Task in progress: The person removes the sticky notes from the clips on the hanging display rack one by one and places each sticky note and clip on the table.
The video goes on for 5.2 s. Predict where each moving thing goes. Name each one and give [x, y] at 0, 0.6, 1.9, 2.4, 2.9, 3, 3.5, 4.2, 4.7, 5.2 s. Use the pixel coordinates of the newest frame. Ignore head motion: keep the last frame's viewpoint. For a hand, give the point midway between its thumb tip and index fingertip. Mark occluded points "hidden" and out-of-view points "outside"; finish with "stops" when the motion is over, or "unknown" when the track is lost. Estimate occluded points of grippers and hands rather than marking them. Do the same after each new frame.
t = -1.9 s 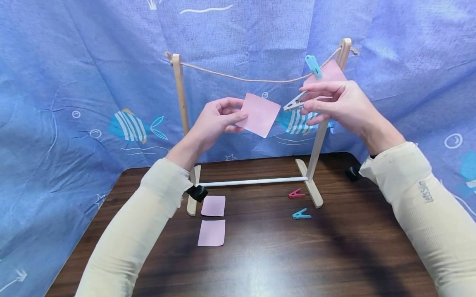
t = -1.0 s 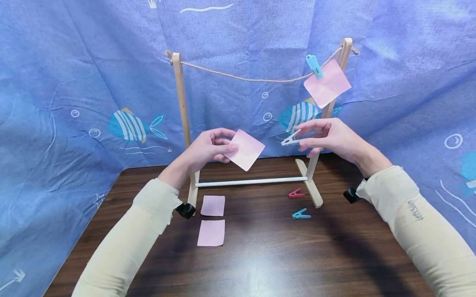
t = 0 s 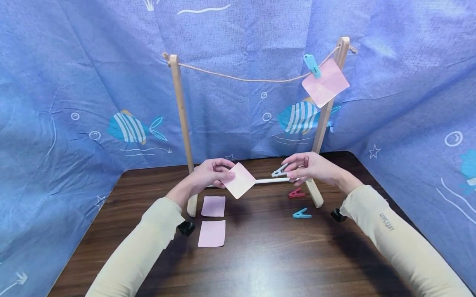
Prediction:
pink sticky note: [239, 180] [240, 194] [241, 204] [242, 203] [243, 203] [243, 202] [245, 202] [244, 204] stops
gray clothespin: [280, 171] [277, 184] [273, 197] stops
left hand: [234, 173] [236, 186] [236, 197] [236, 196] [237, 196] [237, 195] [236, 193] [235, 193] [234, 191] [236, 188]
right hand: [286, 171] [282, 184] [277, 197] [277, 198] [277, 197] [277, 197] [279, 196] [279, 197] [281, 190] [283, 187]

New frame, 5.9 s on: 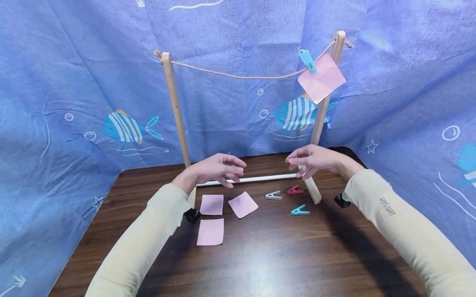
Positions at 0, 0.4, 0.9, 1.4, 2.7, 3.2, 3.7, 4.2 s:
pink sticky note: [321, 79] [321, 79] [321, 79] [321, 79] [321, 79] [315, 85] [309, 83] [303, 84]
left hand: [243, 171] [254, 163] [268, 144] [267, 106] [303, 81] [307, 81] [300, 78] [296, 74]
right hand: [291, 163] [298, 142] [305, 114] [320, 67] [322, 50] [317, 50] [313, 47] [317, 56]

